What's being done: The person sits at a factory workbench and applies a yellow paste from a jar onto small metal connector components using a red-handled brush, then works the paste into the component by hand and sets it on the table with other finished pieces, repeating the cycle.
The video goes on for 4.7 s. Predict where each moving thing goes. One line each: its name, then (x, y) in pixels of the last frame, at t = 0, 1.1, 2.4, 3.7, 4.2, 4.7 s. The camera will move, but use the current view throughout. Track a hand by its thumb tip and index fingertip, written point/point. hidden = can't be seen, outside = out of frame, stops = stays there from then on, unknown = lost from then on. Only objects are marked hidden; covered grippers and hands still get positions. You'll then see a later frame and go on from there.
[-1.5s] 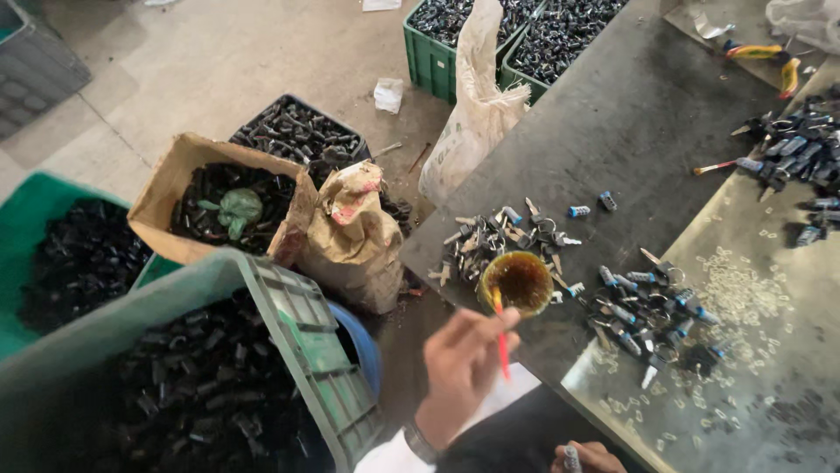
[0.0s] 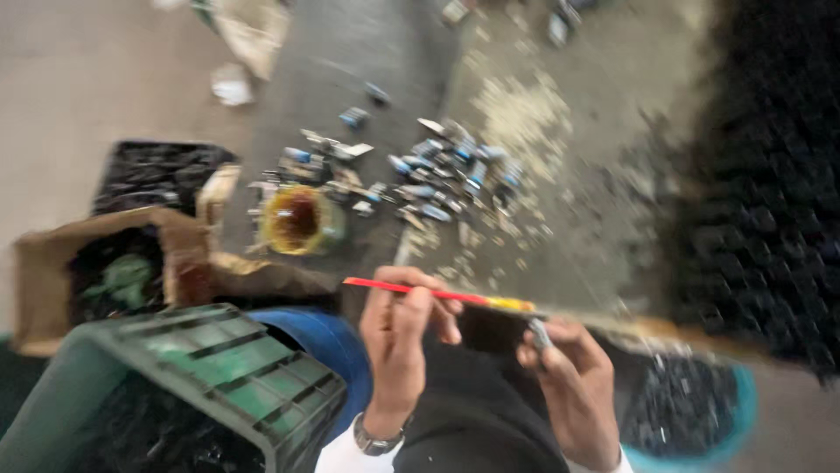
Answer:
red-handled brush: (440, 294) (441, 310) (226, 226) stops
metal lock cylinder with key: (432, 213) (432, 213) (432, 233) (540, 350) stops
left hand: (420, 293)/(430, 286) (416, 303)/(427, 298) (448, 245)/(444, 229) (488, 323)/(491, 311) (527, 352)/(531, 342) (527, 355)/(530, 341)
right hand: (552, 354)/(547, 338) (552, 358)/(552, 338) (557, 379)/(582, 362) (539, 364)/(538, 346) (538, 373)/(557, 359) (536, 373)/(556, 362)

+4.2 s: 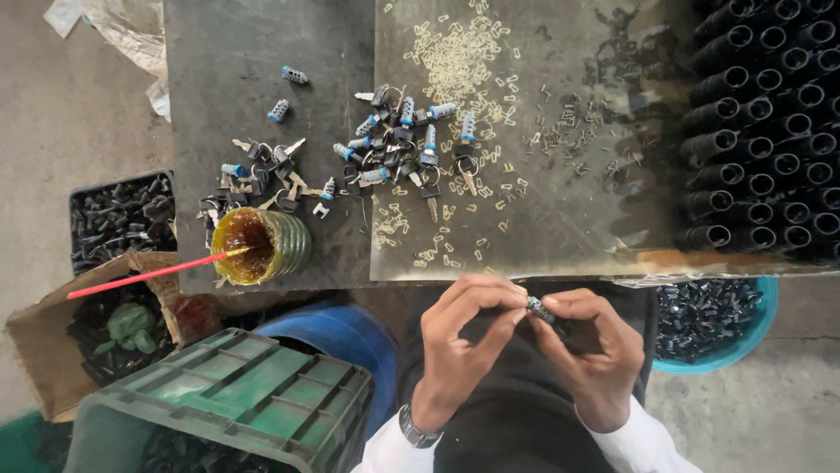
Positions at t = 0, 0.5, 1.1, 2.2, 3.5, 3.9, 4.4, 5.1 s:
red-handled brush: (159, 272) (159, 272) (159, 272) (154, 258) (159, 280) (270, 262) (349, 259) (374, 263)
metal lock cylinder with key: (535, 306) (533, 308) (526, 297) (510, 304) (513, 265) (518, 247) (533, 242) (535, 244)
left hand: (517, 309)/(517, 298) (518, 311)/(516, 298) (514, 307)/(507, 296) (238, 237)/(218, 242) (142, 289)/(157, 271) (245, 264)/(265, 250) (320, 256)/(338, 247) (345, 254)/(366, 244)
right hand: (537, 322)/(553, 304) (534, 324)/(551, 309) (525, 315)/(538, 301) (519, 310)/(519, 285) (523, 277)/(526, 252) (527, 262)/(533, 234) (543, 255)/(550, 229) (540, 259)/(552, 236)

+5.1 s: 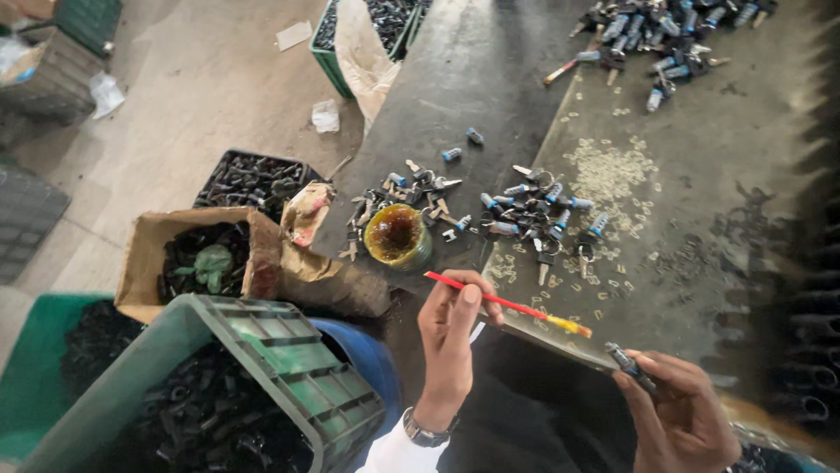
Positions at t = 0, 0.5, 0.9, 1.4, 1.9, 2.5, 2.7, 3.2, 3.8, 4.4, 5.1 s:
red-handled brush: (508, 304) (500, 303) (516, 308) (514, 310) (510, 309) (510, 313) (507, 313) (502, 314) (498, 315) (499, 315) (562, 321)
metal lock cylinder with key: (625, 361) (622, 356) (624, 353) (623, 356) (630, 358) (633, 358) (635, 357) (662, 349) (710, 355) (670, 377) (641, 385)
left hand: (470, 289)/(486, 290) (472, 287)/(487, 289) (485, 289)/(500, 290) (483, 294)/(500, 294) (479, 289)/(495, 289) (483, 292)/(498, 290) (483, 292)/(498, 288) (487, 287)/(500, 283) (487, 287)/(500, 286) (478, 294)/(493, 292) (484, 324)/(494, 320)
right hand: (622, 377)/(644, 361) (623, 374)/(643, 363) (623, 369)/(643, 357) (629, 373)/(648, 358) (634, 374)/(653, 357) (638, 373)/(653, 355) (641, 368)/(658, 350) (655, 346)/(664, 332) (694, 332)/(680, 325) (678, 396)/(685, 387) (645, 395)/(676, 394)

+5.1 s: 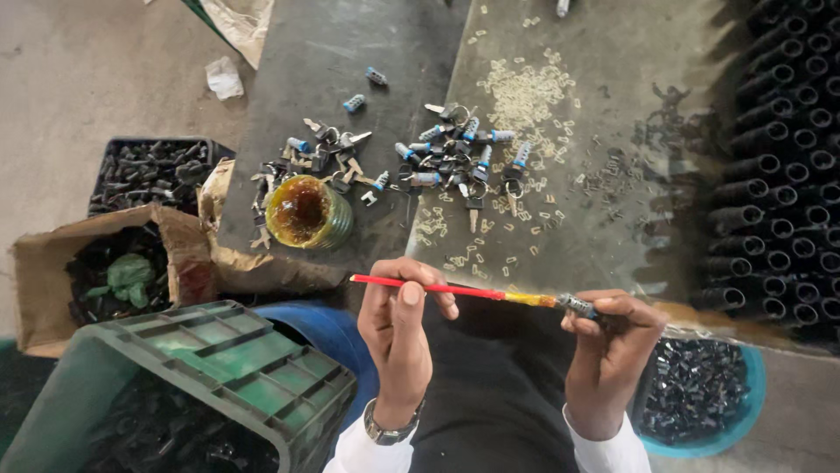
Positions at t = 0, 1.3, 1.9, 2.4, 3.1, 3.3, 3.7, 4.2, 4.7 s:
red-handled brush: (454, 289) (224, 236) (236, 238) stops
metal lock cylinder with key: (577, 306) (598, 348) hidden hidden hidden hidden hidden hidden hidden
metal lock cylinder with key: (521, 156) (521, 156) (521, 156) (492, 174) (551, 355) (566, 354) (589, 321) (582, 323) (573, 316)
left hand: (411, 285)/(423, 277) (209, 270)/(191, 265) (488, 237)/(484, 223) (492, 182)/(475, 176) (541, 282)/(543, 250) (562, 296)/(557, 249) (536, 307)/(542, 292) (547, 320)/(548, 306) (540, 314)/(540, 302)
right hand: (581, 315)/(610, 307) (605, 359)/(624, 343) (699, 402)/(707, 387) (681, 355)/(688, 347) (540, 373)/(516, 364) (567, 375)/(547, 348) (587, 337)/(568, 315) (561, 341)/(575, 320) (566, 329)/(562, 327)

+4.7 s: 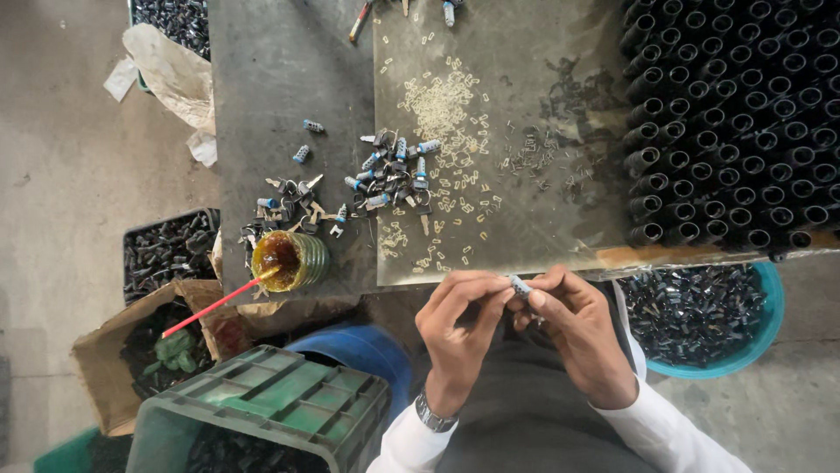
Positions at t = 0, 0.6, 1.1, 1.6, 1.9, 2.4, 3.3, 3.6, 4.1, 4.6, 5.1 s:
red-handled brush: (220, 302) (220, 302) (220, 302) (201, 284) (178, 323) (261, 309) (372, 300) (393, 307) (406, 303) (396, 306) (227, 334)
metal lock cylinder with key: (521, 286) (517, 283) (517, 278) (500, 288) (503, 277) (491, 257) (494, 265) (491, 281) (497, 285) (495, 287) (522, 292)
left hand: (504, 290)/(498, 280) (509, 292)/(502, 289) (430, 273)/(433, 264) (259, 259)/(242, 257) (216, 287)/(210, 285) (293, 286)/(287, 277) (369, 293)/(373, 280) (379, 303)/(387, 294) (386, 304)/(394, 296) (375, 310)/(382, 301) (212, 354)/(225, 343)
right hand: (539, 295)/(536, 294) (544, 294)/(533, 287) (533, 275)/(521, 269) (510, 279)/(501, 271) (514, 267)/(506, 265) (515, 250)/(509, 249) (517, 262)/(508, 261) (515, 280)/(509, 278) (521, 285)/(514, 281) (519, 289)/(513, 285) (547, 296)/(540, 289)

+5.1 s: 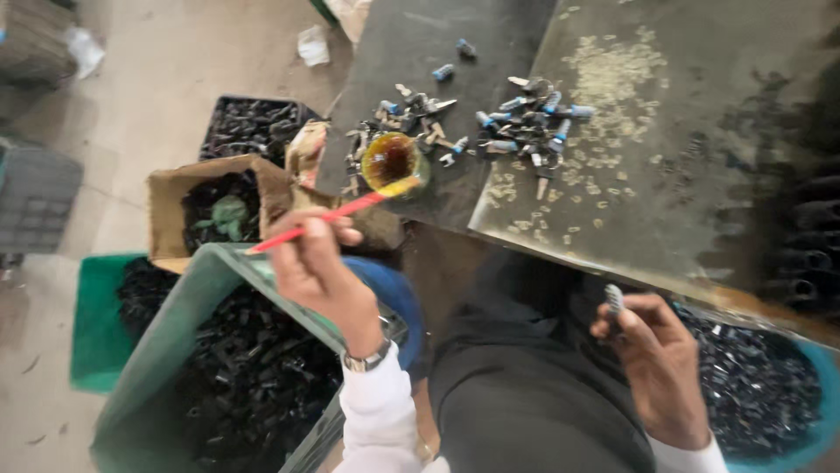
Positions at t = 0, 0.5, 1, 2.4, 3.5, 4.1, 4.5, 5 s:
red-handled brush: (333, 215) (341, 193) stops
metal lock cylinder with key: (614, 300) (709, 372) hidden hidden hidden hidden hidden hidden
metal lock cylinder with key: (562, 133) (562, 133) (562, 133) (618, 318) (604, 312) (609, 321) (622, 321) (618, 321)
left hand: (314, 228)/(326, 223) (422, 242)/(423, 239) (541, 188)/(525, 189) (571, 223)/(588, 197) (566, 281)/(576, 268) (591, 303)/(595, 294) (598, 310)/(600, 300) (598, 316)/(602, 306)
right hand: (627, 316)/(621, 306) (713, 388)/(714, 375) (708, 384)/(723, 370) (607, 326)/(584, 327) (605, 330)/(590, 315) (601, 340)/(612, 323) (605, 343)/(629, 325) (608, 349)/(628, 329)

